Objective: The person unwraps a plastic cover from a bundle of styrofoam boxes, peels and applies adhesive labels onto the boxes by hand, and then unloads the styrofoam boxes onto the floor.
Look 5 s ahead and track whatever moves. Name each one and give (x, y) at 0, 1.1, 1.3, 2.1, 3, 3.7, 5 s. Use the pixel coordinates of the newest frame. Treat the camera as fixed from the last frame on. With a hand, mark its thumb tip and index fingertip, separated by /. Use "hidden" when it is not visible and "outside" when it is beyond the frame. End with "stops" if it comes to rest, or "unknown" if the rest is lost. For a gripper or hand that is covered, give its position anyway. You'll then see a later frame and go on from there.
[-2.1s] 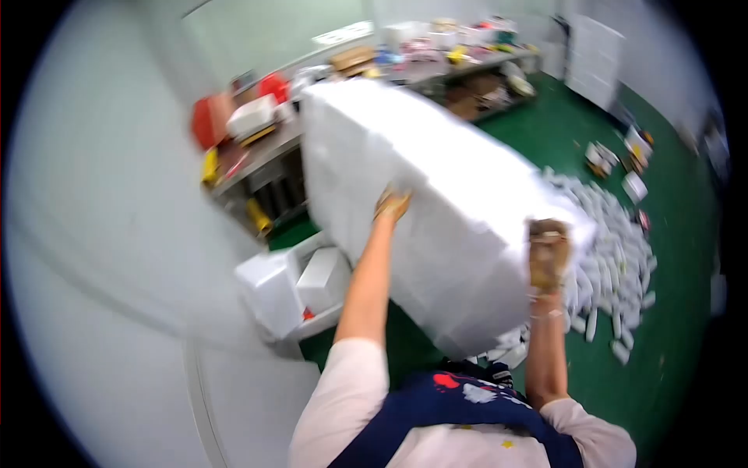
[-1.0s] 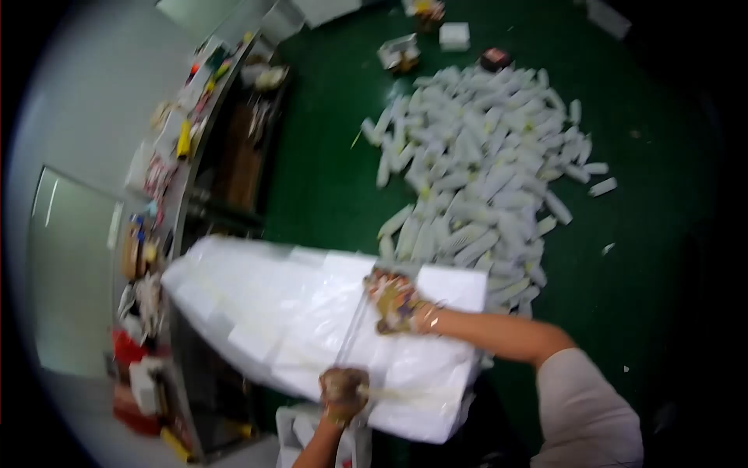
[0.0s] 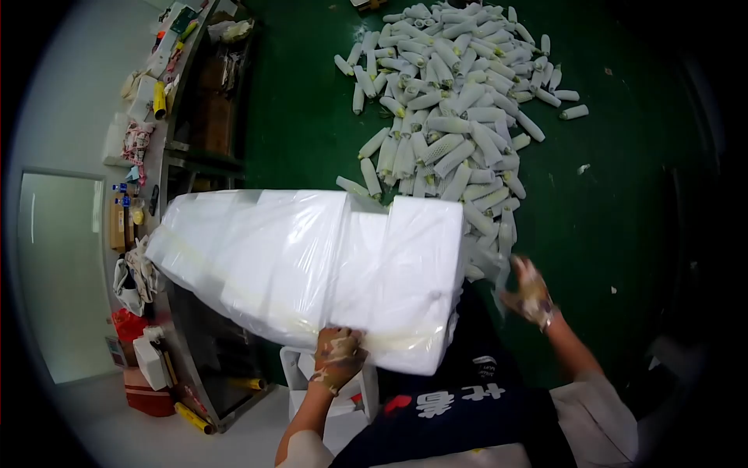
bundle of white styrofoam boxes: (316, 269) (313, 274) (306, 273) (335, 240) (353, 220) (357, 220) (382, 227)
clear plastic cover: (292, 269) (273, 285) (267, 290) (283, 252) (327, 233) (322, 226) (340, 255)
left hand: (357, 345)/(356, 336) (349, 365)/(334, 369) (372, 356)/(353, 346) (406, 234)/(370, 223) (382, 256)/(384, 259) (364, 245)/(366, 249) (433, 349)/(426, 347)
right hand: (507, 304)/(519, 271) (448, 356)/(456, 339) (442, 357)/(444, 344) (375, 371)/(383, 357) (346, 395)/(344, 382) (403, 315)/(405, 317) (432, 317)/(440, 321)

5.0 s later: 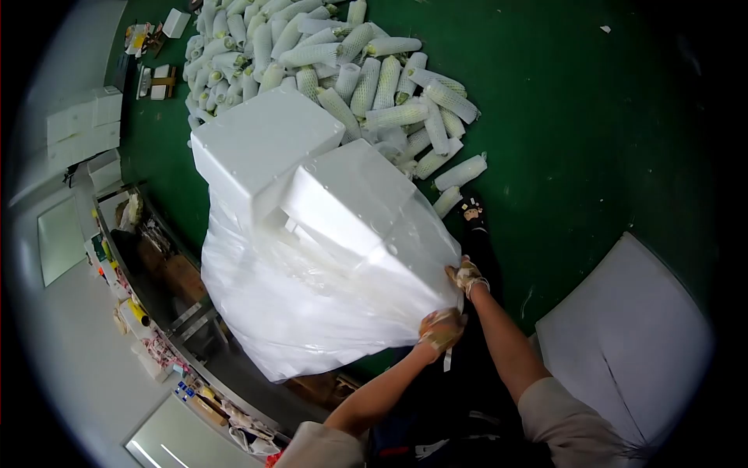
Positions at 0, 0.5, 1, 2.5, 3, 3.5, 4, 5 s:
bundle of white styrofoam boxes: (321, 234) (259, 249) (224, 256) (202, 295) (270, 226) stops
clear plastic cover: (310, 298) (213, 309) (196, 318) (201, 320) (272, 246) stops
left hand: (465, 322)/(458, 322) (266, 398)/(261, 407) (273, 418)/(269, 419) (243, 334)/(243, 329) (337, 420)/(344, 414) (313, 427)/(318, 422) (225, 406)/(228, 408) (214, 382)/(211, 384)
right hand: (447, 271)/(465, 260) (468, 308)/(470, 308) (345, 250)/(362, 244) (339, 337)/(335, 318) (280, 329)/(275, 316) (300, 379)/(300, 364) (203, 385)/(197, 379) (173, 377)/(167, 375)

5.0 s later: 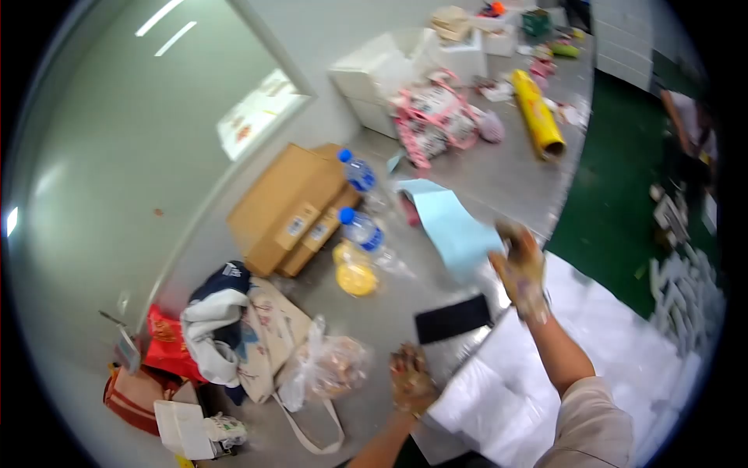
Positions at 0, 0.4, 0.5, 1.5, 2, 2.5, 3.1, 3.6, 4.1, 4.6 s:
blue-backed label strip: (453, 228) (569, 445) (561, 465) hidden hidden hidden hidden hidden hidden hidden
left hand: (440, 379)/(417, 349) (502, 430)/(498, 416) outside/(551, 465) unknown
right hand: (484, 260)/(496, 232) outside outside unknown

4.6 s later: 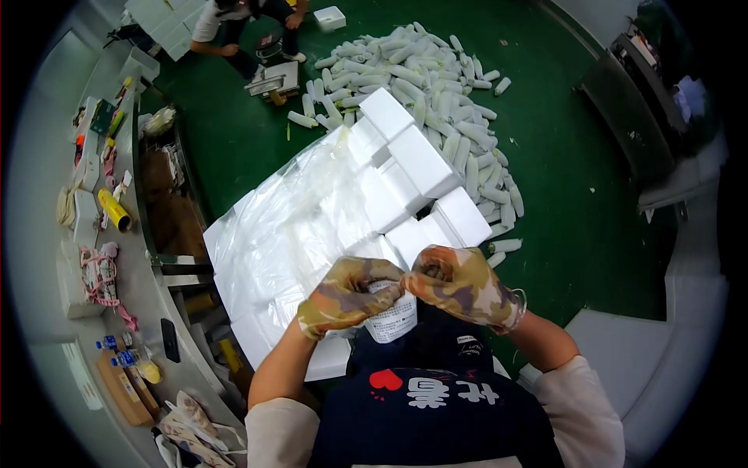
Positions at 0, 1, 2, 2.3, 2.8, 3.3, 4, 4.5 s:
blue-backed label strip: (392, 316) (360, 274) (440, 222) (457, 231) (427, 251) (420, 254) (426, 241) (392, 254)
white printed label: (403, 287) (420, 159) stops
white printed label: hidden hidden (438, 224) (449, 242) (507, 200) (471, 226) (468, 219) (468, 219)
white printed label: hidden hidden hidden hidden hidden hidden (427, 245) (395, 265)
left hand: (402, 294)/(402, 287) (342, 282)/(343, 282) (435, 236)/(433, 232) (457, 239)/(459, 230) (418, 254)/(416, 247) (412, 259)/(409, 252) (415, 260)/(415, 259) (391, 277)/(394, 273)
right hand: (417, 289)/(421, 278) (407, 182)/(410, 178) (464, 192)/(471, 175) (462, 222)/(461, 221) (502, 205)/(503, 202) (468, 216)/(465, 214) (438, 221)/(444, 206) (402, 273)/(402, 267)

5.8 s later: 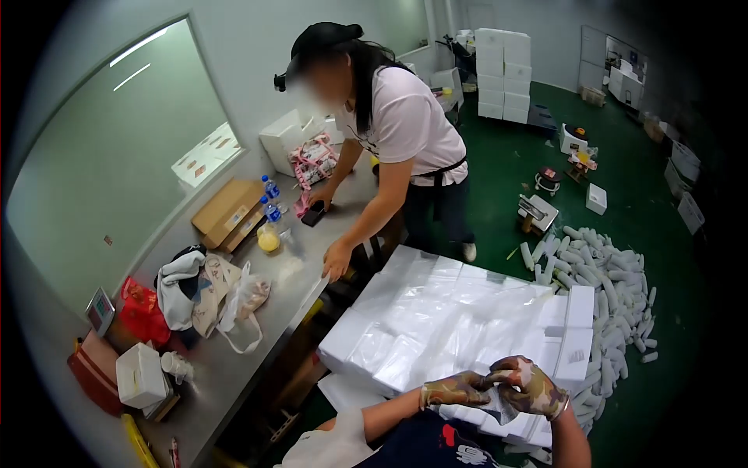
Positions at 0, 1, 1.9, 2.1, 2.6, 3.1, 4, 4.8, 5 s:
blue-backed label strip: (503, 404) (466, 397) (511, 402) (518, 406) (513, 405) (508, 409) (474, 412) (479, 418) (498, 414)
white printed label: (500, 395) (505, 417) stops
white printed label: hidden hidden (496, 412) (509, 416) (495, 415) (491, 426) (544, 396) (527, 413) (528, 411)
white printed label: hidden hidden hidden hidden hidden hidden (486, 408) (494, 412) (522, 396)
left hand: (487, 400)/(491, 399) (466, 386)/(463, 387) (512, 400)/(510, 402) (510, 407)/(509, 407) (507, 406)/(510, 405) (509, 419)/(506, 418) (467, 405)/(466, 405) (467, 415)/(467, 413) (492, 406)/(491, 405)
right hand: (506, 388)/(496, 378) (518, 413)/(522, 414) (520, 403)/(526, 395) (534, 406)/(538, 400) (522, 403)/(521, 404) (518, 418)/(515, 416) (546, 408)/(548, 404) (538, 391)/(538, 390) (533, 399)/(533, 391)

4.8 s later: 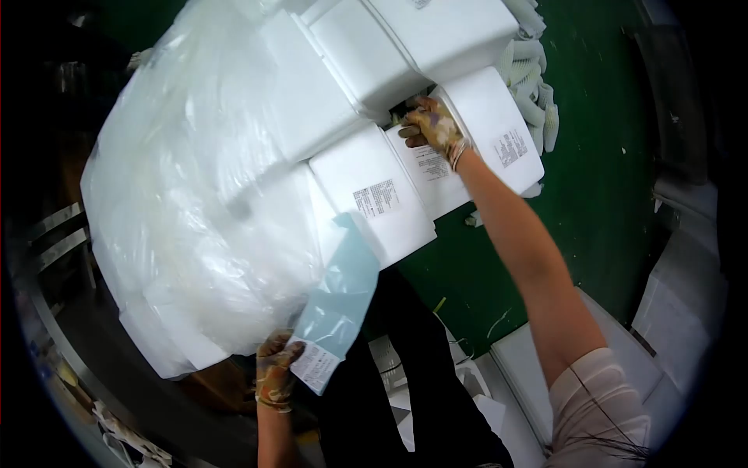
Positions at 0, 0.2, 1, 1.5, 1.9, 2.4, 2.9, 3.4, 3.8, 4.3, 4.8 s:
blue-backed label strip: (333, 310) (331, 352) (179, 416) (257, 430) (445, 291) (413, 287) (388, 289) (266, 280) (230, 268) (195, 324) (233, 377)
white printed label: (313, 365) (282, 421) hidden hidden outside (330, 34) (345, 26) hidden hidden hidden hidden
left hand: (301, 344)/(297, 337) (292, 359)/(290, 349) (175, 388)/(173, 366) (278, 358)/(309, 290) (437, 297)/(434, 288) (412, 304)/(412, 300) (375, 307)/(378, 301) (255, 297)/(257, 277) (211, 305)/(213, 290) (204, 338)/(198, 305) (232, 350)/(249, 315)
right hand: (408, 113)/(407, 106) (392, 225)/(377, 166) (173, 387)/(149, 336) (336, 423)/(93, 286) (507, 177)/(424, 142) (320, 17)/(305, 16) (324, 27)/(333, 31) (235, 258)/(216, 202) (216, 184)/(184, 128) (190, 322)/(204, 288) (285, 326)/(240, 229)

